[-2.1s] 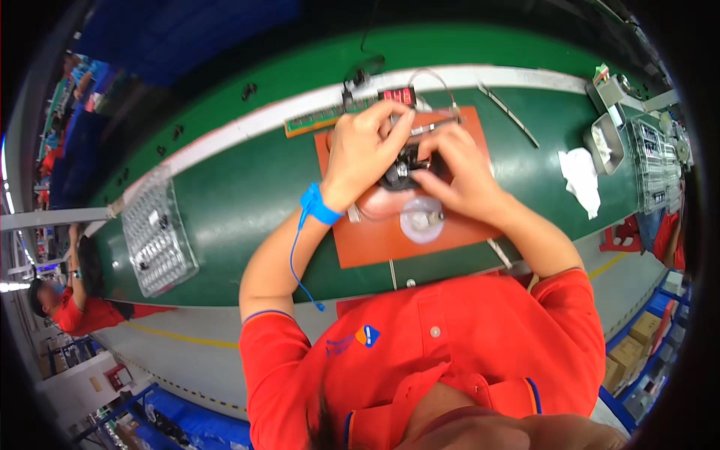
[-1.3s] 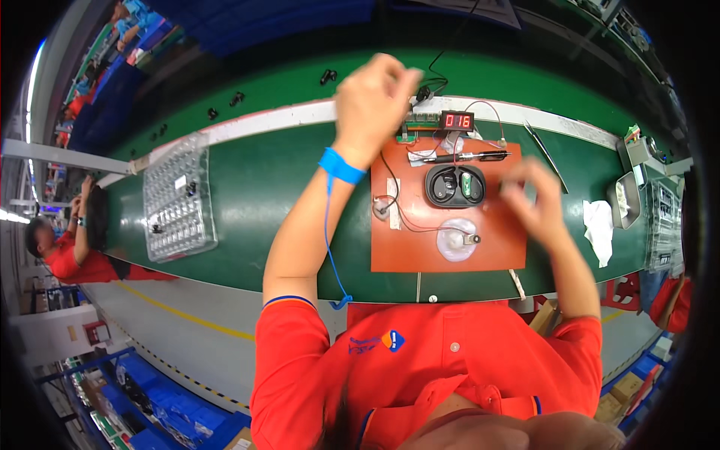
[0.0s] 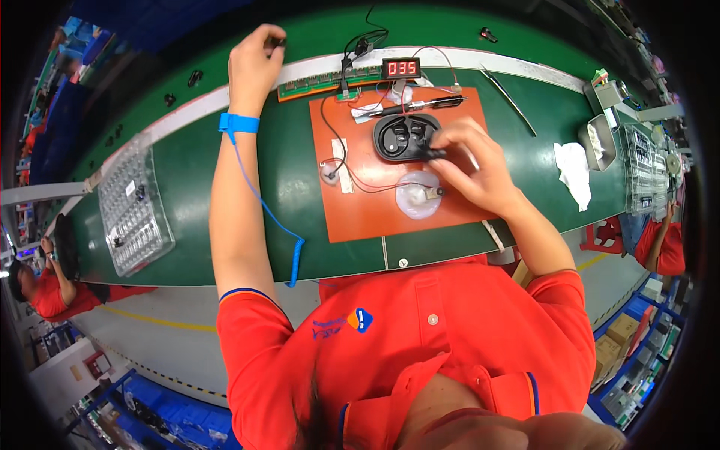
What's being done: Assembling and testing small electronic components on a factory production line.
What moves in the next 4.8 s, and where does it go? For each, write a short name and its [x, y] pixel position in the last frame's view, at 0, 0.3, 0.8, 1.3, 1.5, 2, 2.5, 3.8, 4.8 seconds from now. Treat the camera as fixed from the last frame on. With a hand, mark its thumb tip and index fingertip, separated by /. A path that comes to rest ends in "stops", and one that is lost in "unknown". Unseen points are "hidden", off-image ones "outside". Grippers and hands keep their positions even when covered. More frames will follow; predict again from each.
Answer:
black earbud: [434, 153] [440, 181] [456, 97] [462, 19] stops
black earbud: [274, 44] [305, 58] [363, 90] [421, 130] [421, 130] [417, 135] [435, 143] [537, 49] [537, 49]
black earbud: [196, 78] [196, 78] [196, 78] [223, 57] [237, 49] [278, 26] hidden [414, 128] [421, 205]
black earbud: [170, 99] [170, 99] [170, 99] [170, 99] [170, 99] [170, 99] [170, 99] [240, 44] [425, 132]
left hand: [282, 45]/[284, 37] [405, 72]/[399, 65] [440, 116]/[425, 108] [243, 62]/[241, 46] [244, 64]/[245, 51] [297, 35]/[286, 26] [419, 103]/[409, 100] [247, 43]/[242, 38] [352, 34]/[345, 41]
right hand: [440, 167]/[440, 148] [450, 185]/[450, 175] [458, 136]/[459, 126] [443, 74]/[444, 57] [432, 135]/[426, 113] [419, 149]/[420, 118] [434, 161]/[436, 136] [425, 138]/[426, 114] [453, 186]/[450, 179]

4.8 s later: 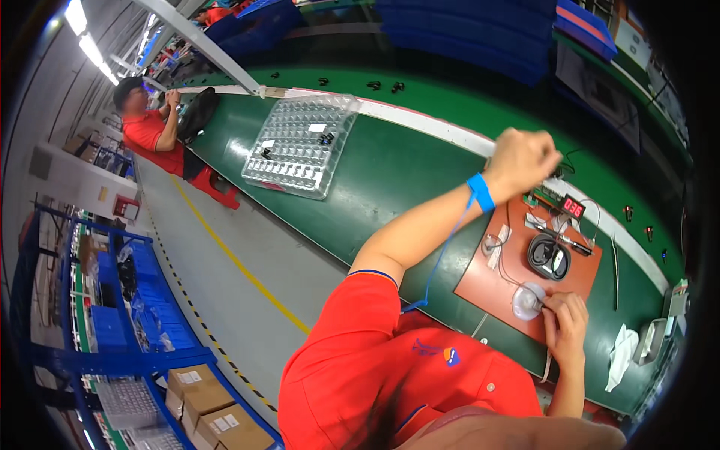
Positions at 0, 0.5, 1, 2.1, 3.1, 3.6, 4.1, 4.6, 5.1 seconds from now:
black earbud: [544, 300] [621, 200] [664, 253] stops
black earbud: [557, 261] [557, 261] [557, 261] [559, 260] [549, 300] [547, 303] [619, 213] [651, 233] [651, 233]
black earbud: [397, 87] [410, 82] [404, 78] hidden hidden [555, 255] [555, 255] [555, 255] [562, 259]
black earbud: [375, 85] [375, 85] [375, 85] [375, 85] [375, 85] [375, 85] [456, 102] [477, 110] [507, 156]
left hand: [555, 157]/[547, 159] [432, 100]/[433, 86] [418, 95]/[420, 86] [571, 166]/[567, 161] [569, 256]/[567, 249] [543, 154]/[541, 149] [443, 99]/[453, 91] [470, 109]/[469, 99] [563, 223]/[562, 216]
right hand: [547, 310]/[550, 303] [616, 204]/[620, 196] [597, 236]/[598, 225] [555, 268]/[562, 250] [546, 308]/[554, 294] [543, 314]/[550, 302] [613, 215]/[618, 208] [548, 269]/[564, 248] [544, 267]/[561, 250]

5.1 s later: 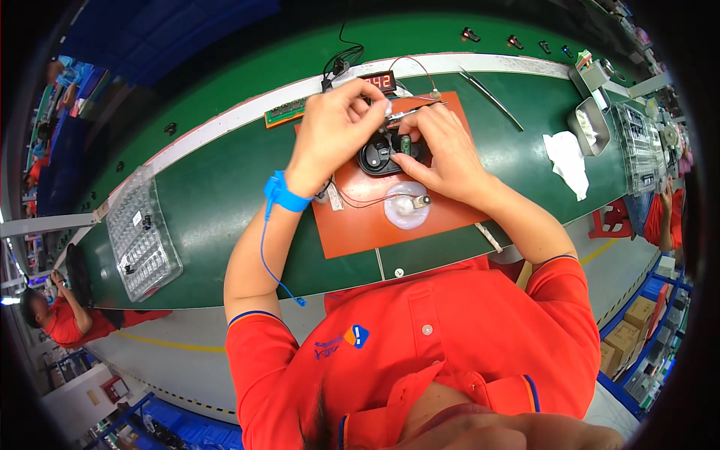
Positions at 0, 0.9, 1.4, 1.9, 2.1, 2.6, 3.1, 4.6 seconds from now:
black earbud: [405, 144] [455, 89] [459, 32] stops
black earbud: [271, 97] [396, 147] [396, 147] [413, 160] [434, 190] [433, 196] hidden [498, 33]
black earbud: [170, 128] [170, 128] [232, 115] [381, 107] [400, 144] [399, 145] [401, 150] [435, 197]
left hand: [383, 107]/[378, 101] [187, 118]/[183, 102] [191, 107]/[188, 92] [372, 121]/[377, 101] [399, 141]/[411, 126] [390, 135]/[405, 122] [394, 145]/[402, 138] [248, 74]/[250, 68]
right hand: [402, 160]/[404, 132] [442, 104]/[442, 92] [416, 127]/[418, 101] [413, 174]/[413, 150] [439, 194]/[434, 182] [437, 190]/[433, 182] [454, 136]/[447, 117] [443, 199]/[439, 189]

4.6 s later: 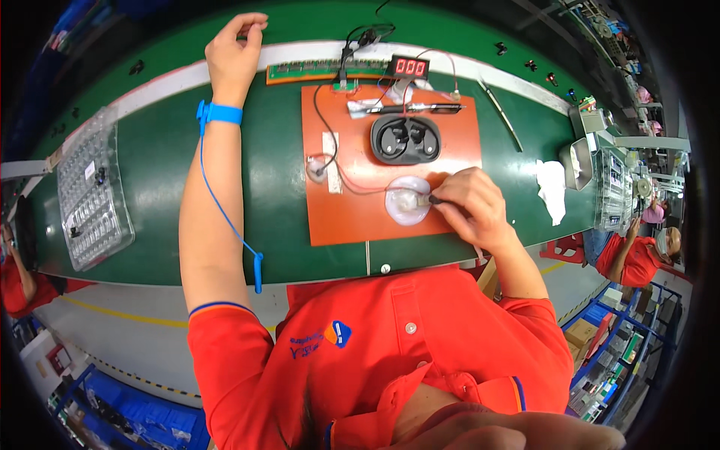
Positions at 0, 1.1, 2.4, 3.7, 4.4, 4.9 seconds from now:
metal tweezers: [502, 115] [502, 115] hidden [494, 56] [513, 63] [510, 62]
black earbud: [434, 199] [441, 195] [409, 146] stops
black earbud: [136, 67] [136, 67] [177, 53] [203, 43] stops
left hand: [256, 24]/[260, 18] [258, 27]/[263, 21] [172, 60]/[172, 48] [195, 54]/[194, 43] stops
right hand: [440, 202]/[442, 193] [440, 199]/[441, 189] [566, 128]/[569, 116] [498, 83]/[490, 62] [511, 87]/[505, 68] [513, 87]/[507, 70]

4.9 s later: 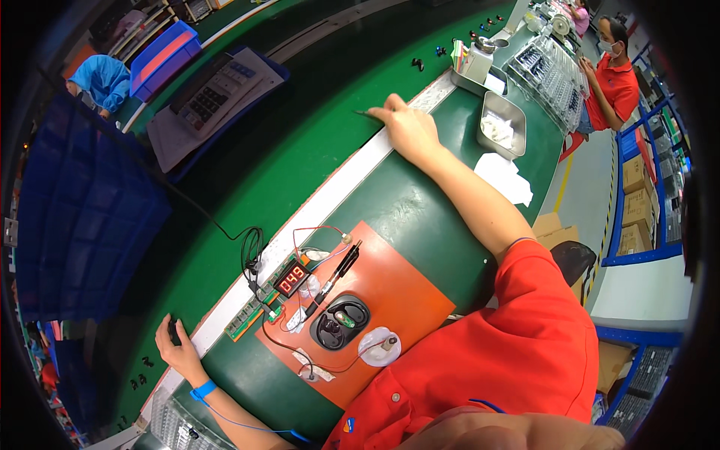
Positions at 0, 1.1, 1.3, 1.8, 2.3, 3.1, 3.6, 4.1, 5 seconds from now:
metal tweezers: [366, 114] [350, 106] [348, 107] [345, 111] [360, 101] [326, 140] [322, 124] [335, 123] [293, 154]
right hand: [392, 122]/[373, 112] [368, 117]/[352, 109] [365, 121]/[349, 114] [374, 110]/[357, 101] [380, 111]/[366, 100] [355, 136]/[339, 129] [342, 132]/[327, 126] [358, 134]/[342, 126] [311, 165]/[298, 158]

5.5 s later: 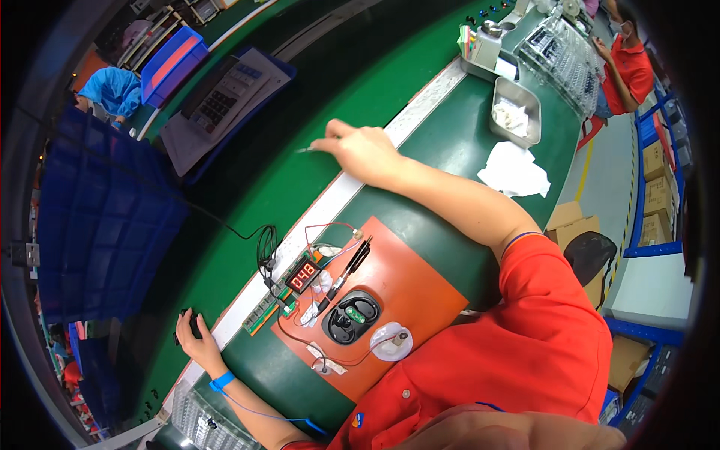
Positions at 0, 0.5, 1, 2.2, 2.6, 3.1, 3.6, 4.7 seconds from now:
metal tweezers: [308, 150] [514, 35] [467, 34] [344, 123] [357, 100] [311, 173] [305, 158] [323, 145]
black earbud: [195, 326] [198, 323] [199, 320] [197, 327] [195, 326] [200, 327] [199, 324] [202, 293]
left hand: [196, 318]/[186, 312] [199, 316]/[191, 310] [200, 314]/[191, 307] [199, 320]/[191, 313] [197, 319]/[190, 312] [201, 318]/[193, 311] [202, 315]/[193, 308] [205, 285]/[192, 286]
right hand: [337, 149]/[320, 143] [530, 46]/[515, 33] [492, 47]/[472, 36] [367, 128]/[349, 121] [373, 113]/[357, 105] [339, 155]/[324, 152] [329, 158]/[314, 153] [345, 144]/[330, 137]

